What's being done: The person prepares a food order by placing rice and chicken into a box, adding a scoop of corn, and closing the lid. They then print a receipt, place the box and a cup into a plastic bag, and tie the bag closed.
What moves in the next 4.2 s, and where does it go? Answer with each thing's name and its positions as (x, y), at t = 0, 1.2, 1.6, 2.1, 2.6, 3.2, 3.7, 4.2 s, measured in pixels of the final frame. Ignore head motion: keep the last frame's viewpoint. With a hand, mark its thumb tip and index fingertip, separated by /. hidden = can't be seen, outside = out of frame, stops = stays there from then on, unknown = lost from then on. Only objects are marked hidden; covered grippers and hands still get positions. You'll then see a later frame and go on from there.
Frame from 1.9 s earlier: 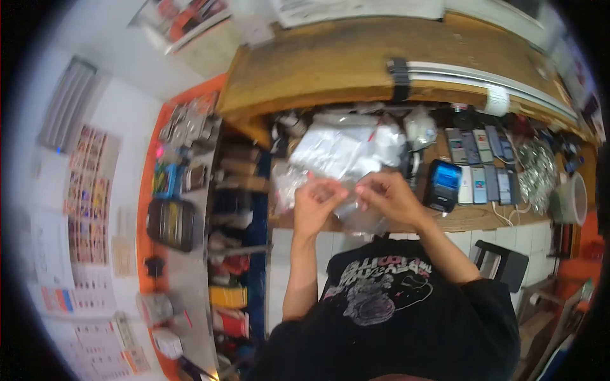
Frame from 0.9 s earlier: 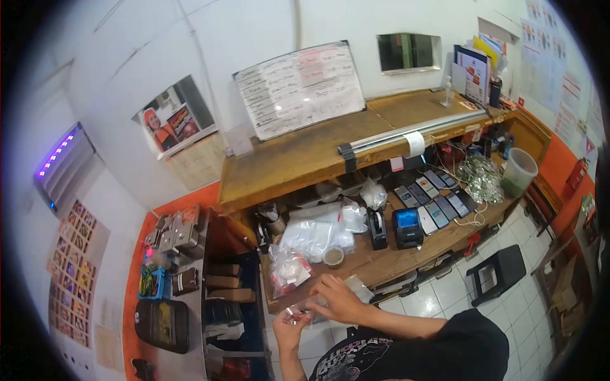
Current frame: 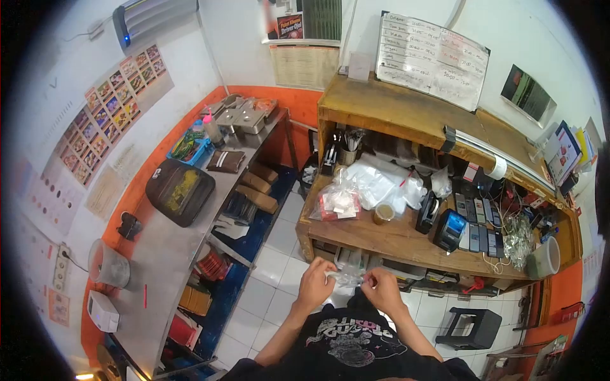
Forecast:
small clear plastic bag: (349, 274) (334, 263) (340, 264) (329, 272) (327, 271) (356, 270) (386, 238) (374, 247)
left hand: (331, 278)/(333, 271) (338, 281)/(335, 276) (333, 280)/(333, 278) (302, 259)/(302, 258) (304, 259)/(304, 260) (346, 255)/(348, 248) (377, 260)/(384, 259) (362, 256)/(358, 240)
right hand: (366, 285)/(368, 281) (348, 284)/(350, 277) (343, 285)/(346, 278) (357, 266)/(356, 259) (350, 272)/(347, 270) (370, 258)/(370, 253) (377, 246)/(381, 233) (385, 216)/(382, 206)

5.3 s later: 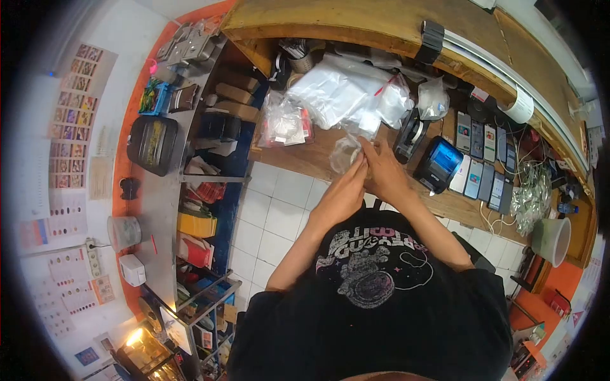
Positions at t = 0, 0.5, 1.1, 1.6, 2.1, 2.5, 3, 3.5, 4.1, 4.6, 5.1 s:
small clear plastic bag: (346, 155) (352, 153) (353, 135) (340, 133) (347, 138) (354, 136) (360, 148) (361, 147) (366, 138) (367, 137) (369, 151)
plastic cup with brown contents: hidden (365, 138) (370, 123) (361, 118) (347, 136) (352, 136) (361, 151) (367, 152) stops
left hand: (357, 187)/(366, 159) (324, 127)/(356, 120) (322, 109)/(354, 107) (323, 112)/(354, 109) (328, 119)/(351, 120) (340, 125)/(356, 125) (354, 138)/(368, 141) (341, 137)/(340, 138) (368, 147)/(368, 131) (365, 126)/(367, 118) (369, 142)/(370, 143)
right hand: (367, 177)/(363, 138) (365, 164)/(366, 122) (366, 145)/(371, 104) (356, 141)/(358, 98) (374, 129)/(374, 118) (374, 115)/(378, 111) (374, 141)/(374, 143) (376, 161)/(382, 140) (374, 148)/(376, 131) (370, 138)/(374, 120) (370, 146)/(371, 145)

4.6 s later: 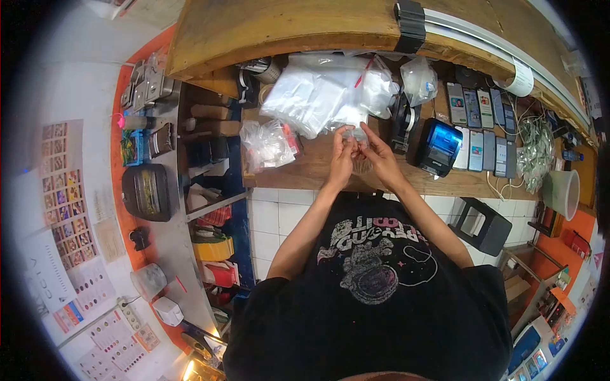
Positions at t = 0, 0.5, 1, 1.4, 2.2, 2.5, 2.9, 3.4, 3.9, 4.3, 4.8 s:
small clear plastic bag: (358, 148) (363, 159) (364, 164) (361, 160) (361, 159) (363, 158) (361, 159) (369, 160) (370, 153) (367, 159) (366, 160)
left hand: (353, 138)/(353, 127) (361, 149)/(363, 149) (367, 167)/(365, 164) (356, 163)/(356, 155) (337, 148)/(336, 145) (359, 159)/(360, 153) (360, 164)/(364, 151) (363, 157)/(366, 144) (371, 164)/(374, 154) (360, 164)/(362, 159) (353, 149)/(354, 148)
right hand: (361, 148)/(362, 126) (364, 155)/(364, 153) (369, 153)/(369, 158) (363, 169)/(371, 169) (382, 177)/(384, 177) (368, 161)/(366, 157) (363, 162)/(360, 159) (379, 167)/(375, 164) (375, 167)/(371, 162) (375, 167)/(372, 161) (382, 166)/(382, 162)

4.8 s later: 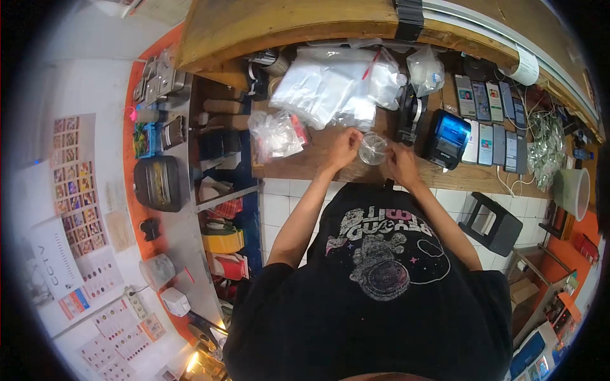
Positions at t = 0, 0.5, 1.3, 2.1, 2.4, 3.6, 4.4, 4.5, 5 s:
small clear plastic bag: (373, 150) (374, 151) (377, 152) (336, 167) (288, 177) (238, 123) (244, 124) stops
plastic cup with brown contents: (373, 150) (373, 150) (378, 156) (336, 168) (289, 178) (239, 124) (243, 125) stops
left hand: (360, 138)/(360, 137) (368, 148)/(369, 142) (382, 157)/(383, 137) (331, 167)/(331, 153) (270, 166)/(264, 159) (245, 125)/(250, 120) (248, 124)/(250, 110) (248, 122)/(251, 110) (253, 128)/(254, 112)
right hand: (388, 155)/(388, 152) (383, 161)/(385, 158) (380, 153)/(382, 145) (432, 77)/(433, 78) (432, 77)/(432, 76) (421, 98)/(423, 96) (264, 131)/(265, 133) (266, 133)/(268, 134) (270, 132)/(266, 137)

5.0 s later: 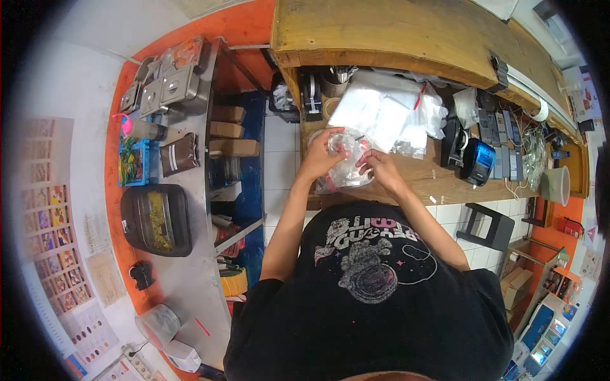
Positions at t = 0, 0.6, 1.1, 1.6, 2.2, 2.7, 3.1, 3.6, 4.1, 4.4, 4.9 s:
plastic bag with red and white food box: (347, 168) (349, 169) (347, 168) (347, 168) (348, 168) (348, 165) (344, 168) (340, 169) (338, 168) (335, 166) (341, 167)
left hand: (347, 153)/(345, 134) (351, 153)/(349, 130) (341, 152)/(345, 140) (344, 140)/(349, 131) (342, 152)/(341, 128) (342, 147)/(347, 130) (341, 148)/(348, 130) (332, 148)/(340, 124) (325, 143)/(330, 132) (325, 137)/(326, 130) (337, 143)/(338, 138)
right hand: (367, 158)/(361, 164) (364, 145)/(358, 147) (364, 148)/(361, 147) (367, 153)/(368, 149) (370, 166)/(368, 162) (379, 165)/(377, 160) (365, 162)/(362, 157) (348, 151)/(346, 146) (350, 143)/(347, 141) (346, 144)/(340, 138) (345, 144)/(345, 141)

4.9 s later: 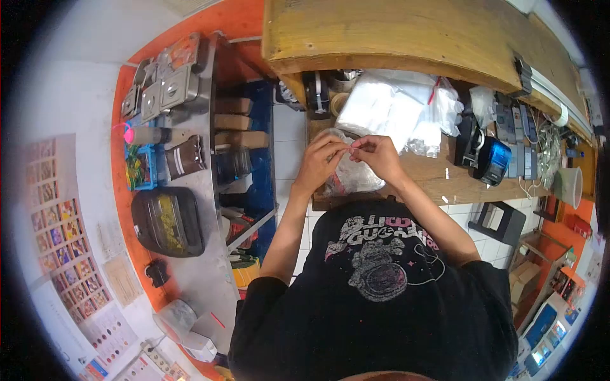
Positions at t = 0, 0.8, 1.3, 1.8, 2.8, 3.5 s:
left hand: (344, 152)/(346, 146) (337, 155)/(340, 148) (337, 159)/(339, 152) (337, 159)/(339, 153) (342, 160)/(342, 154) (335, 163)/(326, 138)

